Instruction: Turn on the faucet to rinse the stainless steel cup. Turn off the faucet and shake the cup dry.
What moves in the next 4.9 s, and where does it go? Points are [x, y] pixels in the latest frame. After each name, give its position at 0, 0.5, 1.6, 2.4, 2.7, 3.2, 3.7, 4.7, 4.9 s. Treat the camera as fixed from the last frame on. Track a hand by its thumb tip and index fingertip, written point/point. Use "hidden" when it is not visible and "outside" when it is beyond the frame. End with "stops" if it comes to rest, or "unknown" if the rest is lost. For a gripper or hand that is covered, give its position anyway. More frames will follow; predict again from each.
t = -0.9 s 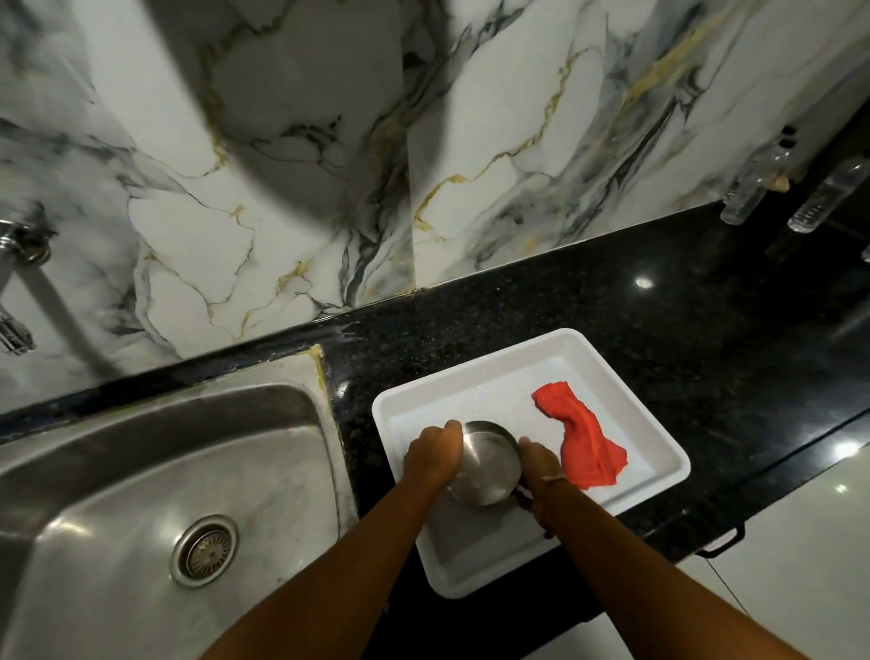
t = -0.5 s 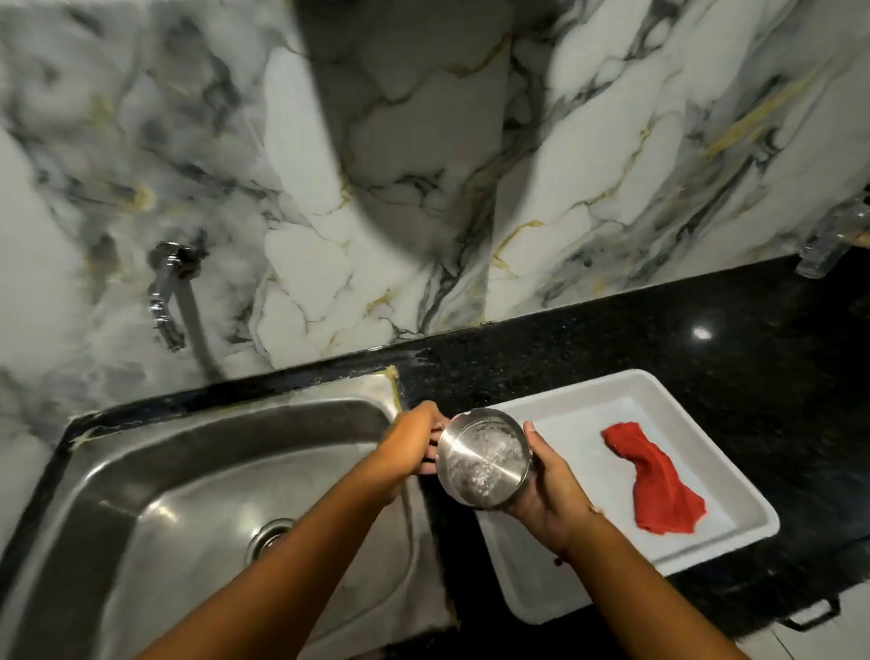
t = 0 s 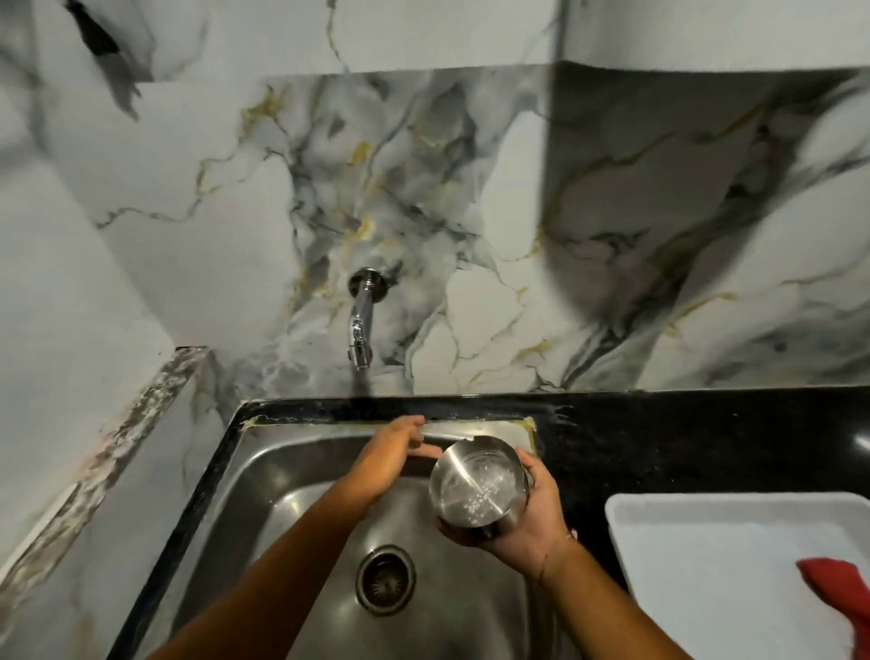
stainless steel cup: [478, 487] [390, 423] [354, 427] [375, 433] [389, 466] [390, 516] [431, 527] [519, 597] [553, 597]
red cloth: [843, 593] [843, 593] [843, 593] [843, 593] [843, 593] [843, 593] [843, 593] [843, 593] outside
left hand: [416, 438]/[428, 428] [372, 343]/[360, 361] [370, 353]/[370, 354] [375, 356]/[354, 334] [389, 347]/[346, 312] [389, 351]/[349, 285] [367, 459]/[352, 443] [487, 546]/[512, 548] [514, 537]/[556, 555]
right hand: [506, 448]/[460, 459] [407, 391]/[375, 404] [372, 392]/[341, 407] [387, 394]/[364, 411] [375, 440]/[367, 432] [380, 558]/[370, 501] [456, 485]/[425, 500] [670, 563]/[683, 527] [795, 596]/[811, 557]

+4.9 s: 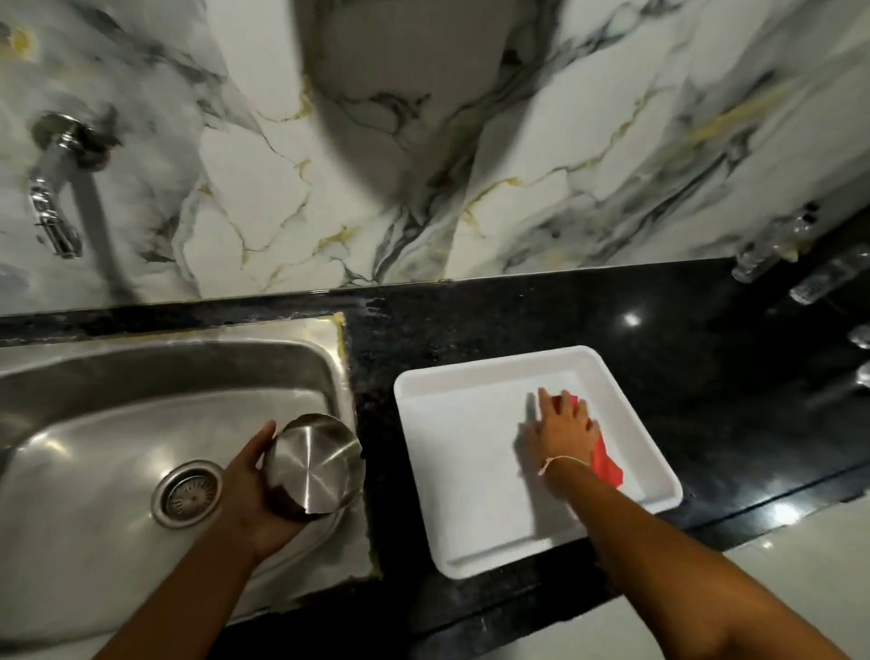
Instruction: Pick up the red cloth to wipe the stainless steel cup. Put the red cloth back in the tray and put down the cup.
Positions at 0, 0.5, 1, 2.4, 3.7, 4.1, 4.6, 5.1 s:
stainless steel cup: [313, 467] [349, 458] [299, 447] [206, 433] [258, 422] [354, 455] [419, 466] [497, 459]
red cloth: [593, 444] [513, 440] [354, 552] [223, 466] [314, 542] [574, 443] [584, 440] [609, 451]
left hand: [275, 422]/[315, 429] [323, 415]/[363, 426] [279, 411]/[321, 411] [186, 385]/[207, 393] [202, 398]/[221, 400] [309, 433]/[331, 427] [380, 447]/[391, 446] [456, 418]/[468, 459]
right hand: [529, 424]/[544, 394] [501, 410]/[500, 389] [288, 507]/[263, 477] [246, 495]/[190, 473] [309, 488]/[308, 453] [568, 434]/[561, 395] [569, 420]/[574, 402] [545, 435]/[517, 449]

